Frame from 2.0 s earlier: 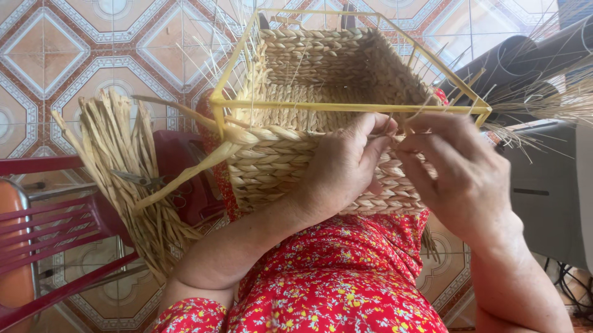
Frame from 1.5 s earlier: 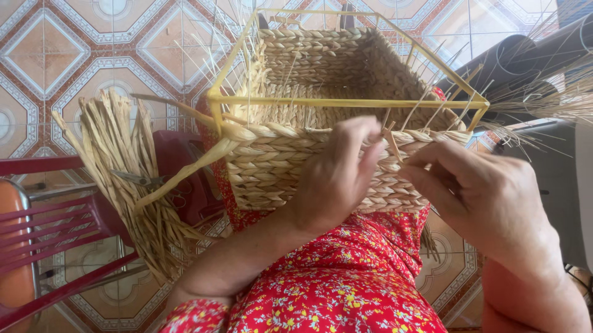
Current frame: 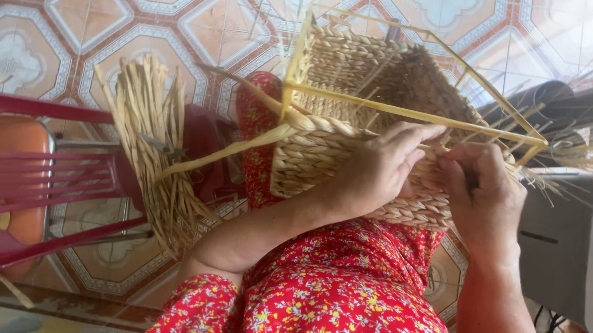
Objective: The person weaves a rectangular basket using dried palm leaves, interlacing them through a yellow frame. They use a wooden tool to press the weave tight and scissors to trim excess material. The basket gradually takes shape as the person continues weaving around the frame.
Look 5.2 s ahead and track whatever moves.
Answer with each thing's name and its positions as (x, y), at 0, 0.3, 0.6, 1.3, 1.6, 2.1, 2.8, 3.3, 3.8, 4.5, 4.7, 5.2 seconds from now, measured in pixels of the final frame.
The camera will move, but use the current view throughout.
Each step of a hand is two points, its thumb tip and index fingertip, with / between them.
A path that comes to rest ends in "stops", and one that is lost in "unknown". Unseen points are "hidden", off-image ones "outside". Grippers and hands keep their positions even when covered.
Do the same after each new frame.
woven rectangular basket with yellow frame: (385, 125) (382, 131) (389, 130) (384, 128) (393, 131) (425, 116) (382, 104) (359, 107) (358, 106) (352, 109) (356, 107) (348, 106)
long pale dried leaf strand: (222, 154) (222, 154) (260, 145) (196, 190) (177, 136) (291, 85) (412, 195) (384, 169) (370, 107) (495, 55) (377, 83) (311, 80)
left hand: (420, 151)/(434, 129) (280, 88)/(276, 87) (289, 99)/(278, 95) (293, 148)/(277, 131) (297, 118)/(290, 110) (282, 68)/(294, 71) (260, 75)/(257, 71) (250, 102)/(246, 98) (313, 110)/(315, 106) (504, 97)/(495, 96) (498, 119)/(503, 107) (438, 112)/(424, 105)
right hand: (448, 152)/(456, 152) (457, 167)/(468, 156) (318, 124)/(322, 113) (311, 119)/(309, 112) (315, 121)/(315, 114) (334, 96)/(343, 96) (558, 99)/(566, 102) (504, 111)/(516, 93) (500, 96)/(510, 94) (507, 98)/(504, 94) (492, 99)/(489, 94) (493, 100)/(500, 100)

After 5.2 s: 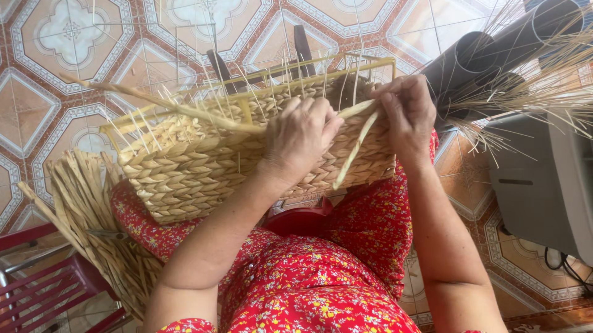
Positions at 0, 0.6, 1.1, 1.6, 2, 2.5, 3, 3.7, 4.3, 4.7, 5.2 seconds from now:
woven rectangular basket with yellow frame: (258, 143) (274, 142) (279, 142) (282, 123) (277, 110) (284, 112) (289, 138) (284, 145) (268, 145) (258, 149) (253, 150)
long pale dried leaf strand: (222, 122) (270, 158) (281, 154) (274, 109) (264, 78) (281, 134) (314, 179) (310, 188) (260, 152) (251, 145) (222, 150)
left hand: (341, 121)/(326, 118) (138, 179)/(120, 169) (163, 176)/(165, 166) (216, 179)/(202, 170) (303, 152)/(302, 148) (307, 140)/(305, 133) (308, 171)/(306, 161) (172, 193)/(144, 182) (184, 212)/(162, 203) (377, 191)/(362, 112) (347, 109)/(332, 99)
right hand: (385, 93)/(390, 92) (404, 104)/(412, 106) (406, 104)/(413, 104) (394, 47)/(398, 53) (392, 31)/(396, 31) (399, 40)/(403, 41) (413, 71)/(417, 76) (422, 95)/(426, 97) (391, 86)/(390, 83) (378, 84)/(377, 81) (360, 101)/(360, 93)

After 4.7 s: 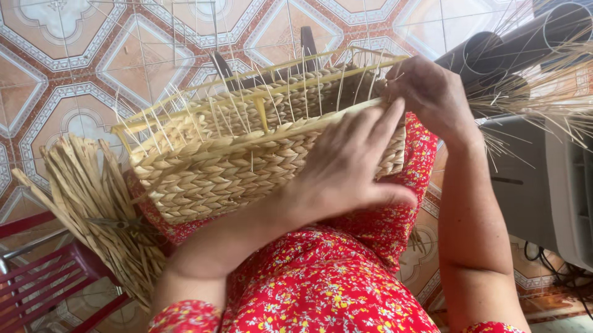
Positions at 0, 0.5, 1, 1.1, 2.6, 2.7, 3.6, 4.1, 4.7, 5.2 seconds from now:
woven rectangular basket with yellow frame: (269, 143) (266, 145) (270, 141) (270, 143) hidden (315, 132) (309, 133) (319, 130) (232, 148) (303, 118)
long pale dried leaf strand: (264, 141) (236, 143) (242, 147) hidden (192, 204) stops
left hand: (396, 193)/(387, 113) (369, 108)/(354, 96) (362, 101)/(361, 94) (370, 100)/(372, 97) (126, 183)/(128, 188) (129, 182)/(134, 187) outside outside (9, 283)/(17, 289) (105, 222)/(96, 208)
right hand: (397, 81)/(396, 78) (377, 98)/(378, 90) (390, 95)/(392, 89) (391, 96)/(391, 90) unknown

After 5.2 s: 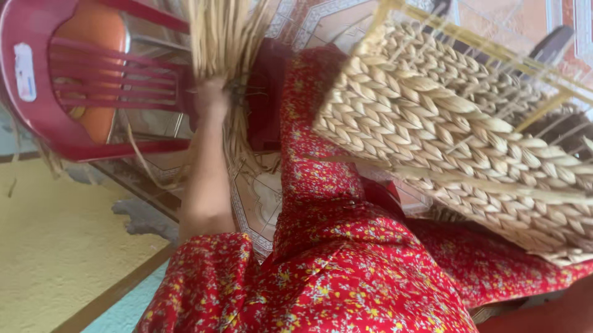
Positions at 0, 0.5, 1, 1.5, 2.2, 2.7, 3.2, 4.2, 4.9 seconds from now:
woven rectangular basket with yellow frame: (463, 134) (470, 147) (491, 142) (491, 142) (491, 142) (491, 142) (491, 142) (457, 144) (447, 146)
metal scissors: (233, 90) (264, 100) (422, 29) outside outside outside outside stops
long pale dried leaf strand: (482, 185) (482, 185) (482, 185) (482, 185) (482, 185) (482, 185) (482, 185) (454, 146) (425, 168)
long tan dried leaf strand: (144, 166) (155, 162) (217, 38) (435, 100) (532, 130) (518, 113) (474, 119) (408, 128) (399, 163)
left hand: (220, 85)/(221, 68) (225, 104)/(220, 89) (249, 66)/(231, 46) (509, 198)/(517, 180) (529, 141)/(526, 134) (509, 115)/(527, 107) (314, 8)/outside (590, 202)/outside (526, 189)/(570, 178)
right hand: outside outside (580, 208)/outside (533, 240)/(564, 206) outside outside outside outside outside

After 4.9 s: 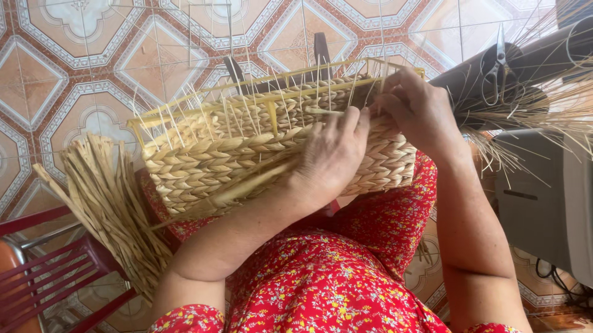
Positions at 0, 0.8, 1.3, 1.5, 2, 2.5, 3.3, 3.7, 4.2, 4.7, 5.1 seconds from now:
woven rectangular basket with yellow frame: (280, 143) (281, 144) (282, 141) (282, 141) (285, 138) (282, 143) (286, 142) (286, 142) (286, 141) (288, 142) (292, 141)
long pale dried leaf strand: (264, 176) (338, 50) (248, 133) (227, 139) (231, 136) (224, 145) (188, 232) (226, 197) (199, 134) (261, 46) (231, 123)
long tan dried leaf strand: (246, 185) (235, 186) (337, 146) (318, 163) (267, 159) (208, 154) (177, 197) (221, 164) (147, 193) (205, 160) (180, 238)
left hand: (346, 134)/(359, 110) (362, 106)/(363, 110) (331, 125)/(324, 113) (315, 126)/(303, 125) (335, 122)/(342, 111) (341, 116)/(328, 108) (340, 127)/(345, 115) (320, 129)/(315, 116) (314, 123)/(310, 120) (335, 112)/(338, 109) (317, 119)/(309, 118)
right hand: (386, 91)/(389, 88) (377, 103)/(379, 100) (365, 110)/(362, 107) (366, 106)/(372, 102) (364, 104)/(372, 102) (348, 117)/(350, 106) (355, 112)/(351, 105) (349, 107)/(355, 106) (340, 125)/(337, 108) (348, 109)/(347, 102) (341, 116)/(340, 108)

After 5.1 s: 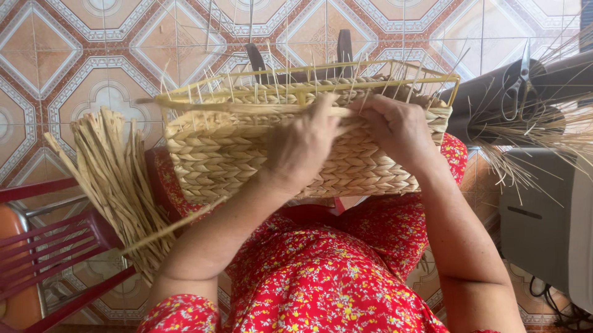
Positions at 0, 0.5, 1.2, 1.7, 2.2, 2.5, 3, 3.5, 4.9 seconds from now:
long pale dried leaf strand: (255, 109) (254, 129) (290, 138) (316, 144) (229, 147) (196, 125) (383, 41) (214, 135) (204, 197)
long tan dried leaf strand: (190, 220) (213, 178) (373, 55) (234, 127) (224, 142) (177, 138) (217, 143) (302, 136) (259, 99)
left hand: (339, 115)/(331, 113) (334, 118)/(338, 109) (348, 105)/(350, 105) (311, 123)/(302, 117) (306, 134)/(324, 113) (324, 116)/(310, 105) (338, 106)/(334, 111) (285, 123)/(277, 136) (312, 118)/(307, 110)
right hand: (363, 114)/(363, 106) (371, 100)/(374, 95) (361, 103)/(364, 98) (351, 113)/(348, 104) (358, 102)/(360, 96) (338, 115)/(337, 103) (350, 102)/(346, 98) (342, 106)/(341, 103) (329, 108)/(326, 108)

